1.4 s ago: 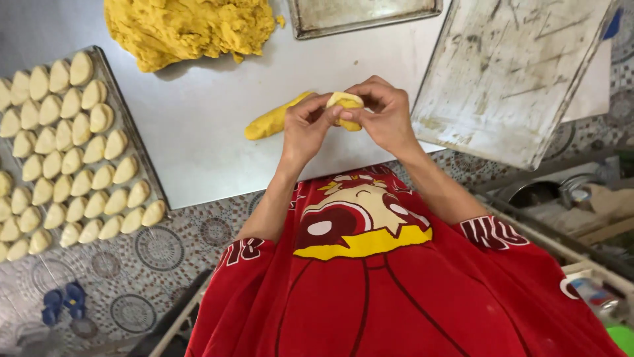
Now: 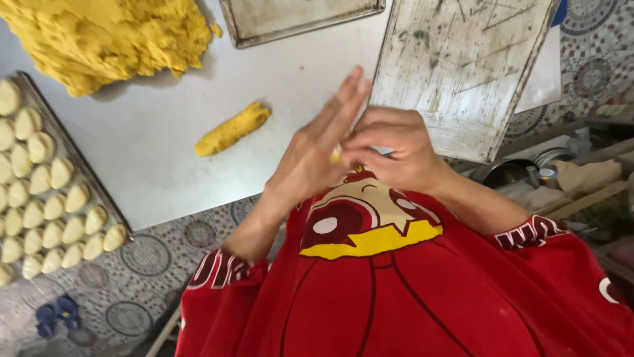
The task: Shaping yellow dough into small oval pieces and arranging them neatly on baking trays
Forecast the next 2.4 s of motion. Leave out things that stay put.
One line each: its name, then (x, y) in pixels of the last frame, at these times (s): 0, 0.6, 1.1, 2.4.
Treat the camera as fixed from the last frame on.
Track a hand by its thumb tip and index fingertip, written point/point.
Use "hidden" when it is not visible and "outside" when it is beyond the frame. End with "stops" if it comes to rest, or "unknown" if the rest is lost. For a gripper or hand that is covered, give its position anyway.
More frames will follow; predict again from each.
pale dough piece with yellow filling: (337, 155) (318, 117) hidden (360, 107)
left hand: (352, 139)/(356, 90) (323, 124)/(316, 124) (268, 164)/(250, 149) (243, 111)/(245, 98)
right hand: (338, 150)/(343, 152) (320, 124)/(324, 119) (268, 126)/(281, 89) (356, 123)/(363, 103)

